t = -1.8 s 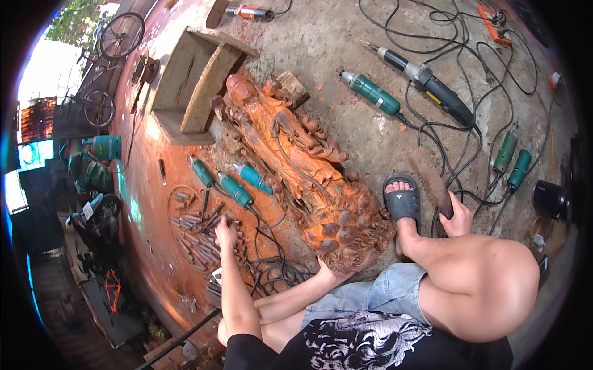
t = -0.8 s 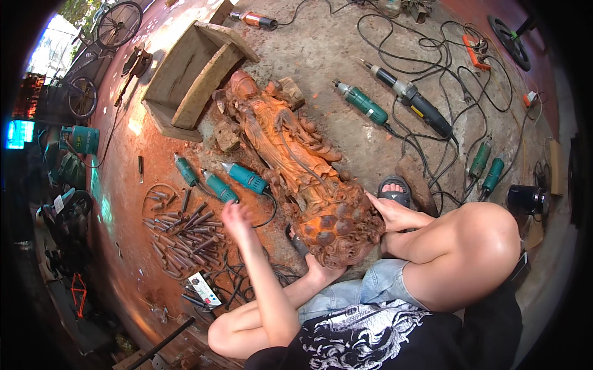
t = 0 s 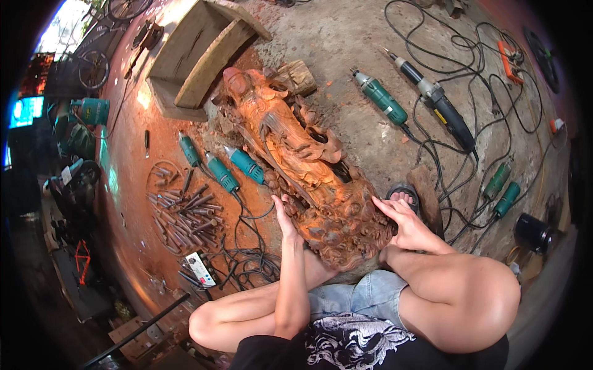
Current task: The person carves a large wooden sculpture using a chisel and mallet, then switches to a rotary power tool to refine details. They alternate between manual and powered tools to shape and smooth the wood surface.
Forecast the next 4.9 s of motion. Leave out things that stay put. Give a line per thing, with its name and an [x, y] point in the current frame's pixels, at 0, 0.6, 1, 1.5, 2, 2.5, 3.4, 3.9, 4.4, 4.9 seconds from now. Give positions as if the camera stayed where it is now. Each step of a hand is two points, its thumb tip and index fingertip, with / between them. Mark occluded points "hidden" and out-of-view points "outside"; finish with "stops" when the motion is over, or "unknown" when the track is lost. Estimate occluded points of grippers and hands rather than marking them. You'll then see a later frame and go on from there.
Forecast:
wooden club mallet: [425, 196] [425, 196] [433, 187] [440, 203] [424, 199] [460, 212] [428, 210] [415, 210] [410, 206] [410, 211]
carving chisel: hidden hidden [209, 226] [191, 180] [355, 200] [356, 194] [356, 187] [354, 187] [347, 189] [340, 184]
left hand: [271, 195]/[292, 192] [274, 197]/[286, 193] [226, 214]/[219, 209] [199, 180]/[194, 178] [396, 229]/[390, 224] [400, 210]/[386, 215] [394, 199]/[394, 192] [391, 204]/[385, 202] [378, 213]/[384, 202] [375, 206]/[360, 208]
right hand: [383, 245]/[374, 197] [435, 205]/[445, 184] [444, 211]/[457, 185] [435, 221]/[450, 199] [425, 243]/[437, 214] [447, 236]/[460, 204] [435, 217]/[449, 198] [433, 212]/[441, 196] [435, 211]/[443, 193] [437, 205]/[437, 197]

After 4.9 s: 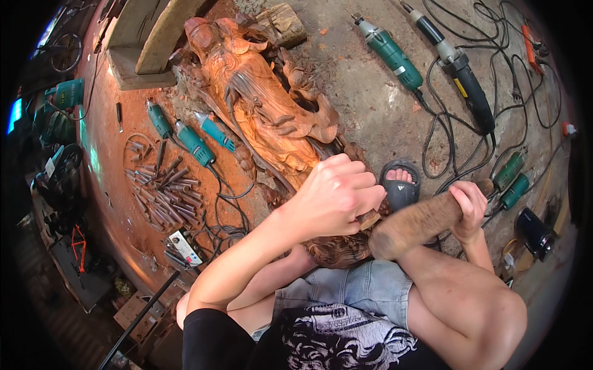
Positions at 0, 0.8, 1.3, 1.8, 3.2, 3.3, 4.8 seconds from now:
wooden club mallet: [426, 219] [441, 204] [459, 255] [464, 262] [432, 227] [436, 225] [451, 207]
carving chisel: [334, 168] [337, 184] [338, 172] [339, 168] [355, 201] [345, 189] [343, 181]
left hand: [378, 199]/[360, 203] [390, 223]/[368, 226] [394, 199]/[375, 211] [391, 200]/[380, 205] [373, 255]/[370, 249] [376, 237]/[372, 232] [388, 224]/[384, 222]
right hand: [448, 194]/[453, 190] [446, 214]/[460, 191] [447, 204]/[462, 193] [442, 218]/[455, 215] [442, 213]/[459, 193] stops

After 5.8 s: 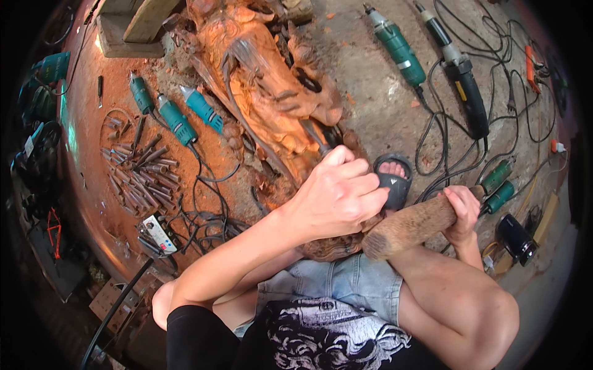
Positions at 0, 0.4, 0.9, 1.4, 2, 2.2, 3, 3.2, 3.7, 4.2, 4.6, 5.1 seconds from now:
wooden club mallet: [419, 224] [442, 255] [425, 228] [437, 228] [441, 236] [442, 232] [429, 218] [427, 211] [442, 238] [433, 216] [446, 228] [461, 219]
carving chisel: [330, 154] [329, 154] [324, 151] [308, 151] [303, 145] [353, 194] [337, 146] [332, 146] [355, 180] [349, 150] [347, 148] [361, 167]
left hand: [383, 195]/[369, 201] [382, 201]/[364, 207] [373, 202]/[357, 207] [346, 203]/[319, 204] [331, 193]/[309, 191] [355, 251]/[353, 240] [374, 198]/[375, 188] [367, 202]/[366, 196] [388, 228]/[377, 228] [386, 191]/[385, 187] [381, 189]/[384, 183] [402, 211]/[396, 206]
right hand: [442, 197]/[450, 193] [441, 202]/[458, 200] [443, 204]/[457, 196] [457, 212]/[461, 199] [457, 213]/[463, 200] [458, 217]/[475, 191] [447, 206]/[467, 193] [447, 205]/[465, 194] [444, 221]/[468, 198] [443, 208]/[463, 192] [440, 200]/[459, 188] [437, 211]/[463, 188]

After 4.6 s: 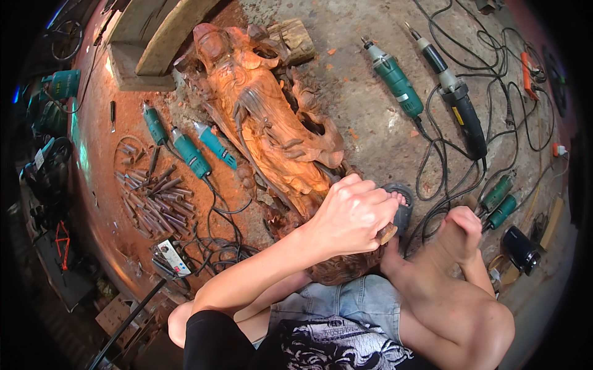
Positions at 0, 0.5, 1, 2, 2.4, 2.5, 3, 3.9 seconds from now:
wooden club mallet: [437, 256] [452, 246] [454, 250] [431, 231] [445, 210] [441, 185] [381, 134] [383, 125]
carving chisel: [347, 190] [361, 204] [358, 186] [344, 188] [346, 192] [382, 222] [161, 190] hidden
left hand: [379, 224]/[380, 219] [399, 241]/[393, 238] [396, 217]/[397, 209] [378, 219]/[379, 217] [388, 235]/[388, 231] [402, 262]/[402, 258] [178, 200]/[173, 193] [228, 128]/[209, 132]
right hand: [436, 227]/[453, 216] [435, 237]/[458, 215] [439, 223]/[453, 205] [437, 218]/[455, 210] [440, 215]/[454, 195] [436, 212]/[446, 188] [381, 158]/[390, 125] [469, 191]/[467, 170]

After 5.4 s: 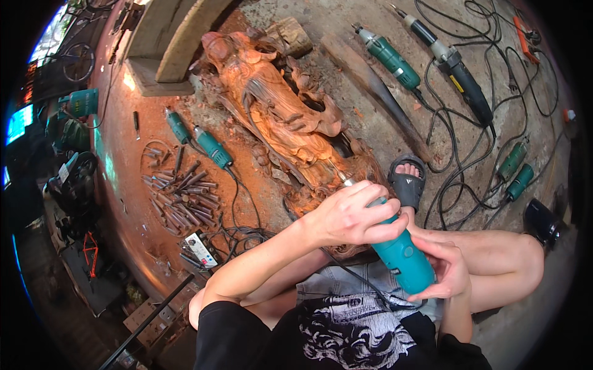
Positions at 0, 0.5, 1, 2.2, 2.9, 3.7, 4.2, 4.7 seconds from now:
blue-teal rotary tool: [394, 242] [377, 193] stops
left hand: [383, 224]/[402, 215] [365, 190]/[383, 172] stops
right hand: [409, 305]/[411, 238] [385, 224]/[392, 184] [381, 223]/[390, 181] stops

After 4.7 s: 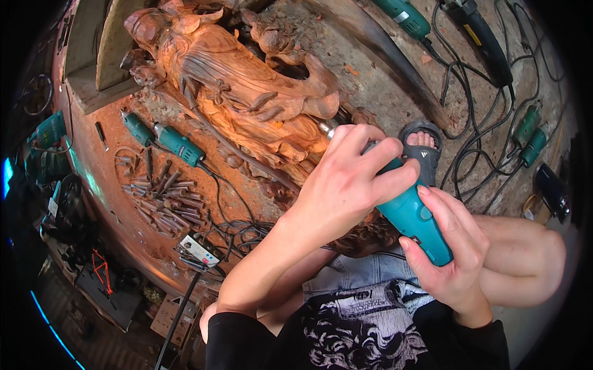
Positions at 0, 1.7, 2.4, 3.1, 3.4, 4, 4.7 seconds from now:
large carved wooden statue: [256, 116] [256, 116] [256, 116] [256, 116] [256, 116] [256, 116] [273, 147]
blue-teal rotary tool: [399, 200] [395, 202] [374, 333] [201, 133] [212, 125] [189, 130] [189, 130]
left hand: [388, 187]/[408, 168] [384, 191]/[403, 168] [351, 279]/[362, 283] [184, 126]/[193, 117] [195, 117]/[204, 104] [170, 162]/[162, 161] [244, 186]/[249, 164]
right hand: [405, 238]/[420, 191] [403, 241]/[423, 191] [399, 347]/[392, 344] unknown

